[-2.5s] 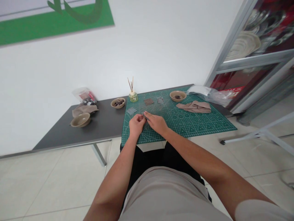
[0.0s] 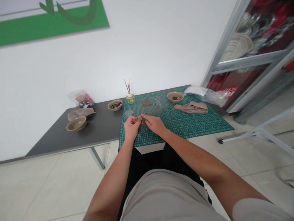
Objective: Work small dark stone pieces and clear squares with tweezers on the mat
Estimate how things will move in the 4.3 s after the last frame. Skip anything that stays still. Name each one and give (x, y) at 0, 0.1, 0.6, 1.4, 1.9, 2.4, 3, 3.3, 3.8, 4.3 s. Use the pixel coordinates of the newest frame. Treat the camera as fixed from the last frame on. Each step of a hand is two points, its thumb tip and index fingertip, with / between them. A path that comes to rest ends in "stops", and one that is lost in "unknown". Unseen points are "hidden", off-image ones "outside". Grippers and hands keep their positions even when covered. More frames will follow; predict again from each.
small grey sandpaper square: (143, 118) (144, 116) (142, 116) (149, 114) (148, 116) (148, 117) (149, 117) (149, 116) (150, 113) (147, 117)
left hand: (142, 119)/(139, 120) (142, 118)/(139, 119) (142, 119)/(140, 119) (141, 117)/(139, 115) (143, 119)/(140, 115) (143, 119)/(143, 116) stops
right hand: (146, 120)/(139, 114) (147, 120)/(140, 113) (146, 121)/(138, 115) (150, 116)/(144, 111) (147, 117)/(144, 115) (145, 119)/(144, 117) (146, 118)/(144, 116) (146, 119)/(145, 117) (147, 115)/(146, 113) (147, 115)/(150, 116)

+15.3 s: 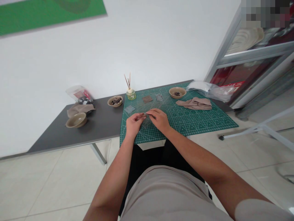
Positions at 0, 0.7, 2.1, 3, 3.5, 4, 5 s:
right hand: (150, 115)/(145, 114) (147, 119)/(140, 113) (147, 120)/(139, 114) (148, 118)/(142, 112) (147, 119)/(140, 113) stops

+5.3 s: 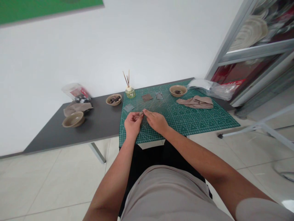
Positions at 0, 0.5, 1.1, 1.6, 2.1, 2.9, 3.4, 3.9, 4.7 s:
left hand: (143, 115)/(139, 114) (143, 116)/(142, 114) (143, 116)/(141, 117) (143, 116)/(142, 116) (143, 116)/(142, 116) (144, 116)/(141, 116) (141, 115)/(139, 116) (142, 114)/(141, 113) (149, 120)/(150, 119)
right hand: (148, 117)/(141, 111) (148, 116)/(142, 111) (147, 118)/(140, 112) (147, 118)/(141, 112) (147, 118)/(141, 112) (147, 119)/(141, 112) (147, 118)/(140, 112) (148, 113)/(147, 105) (151, 114)/(149, 111)

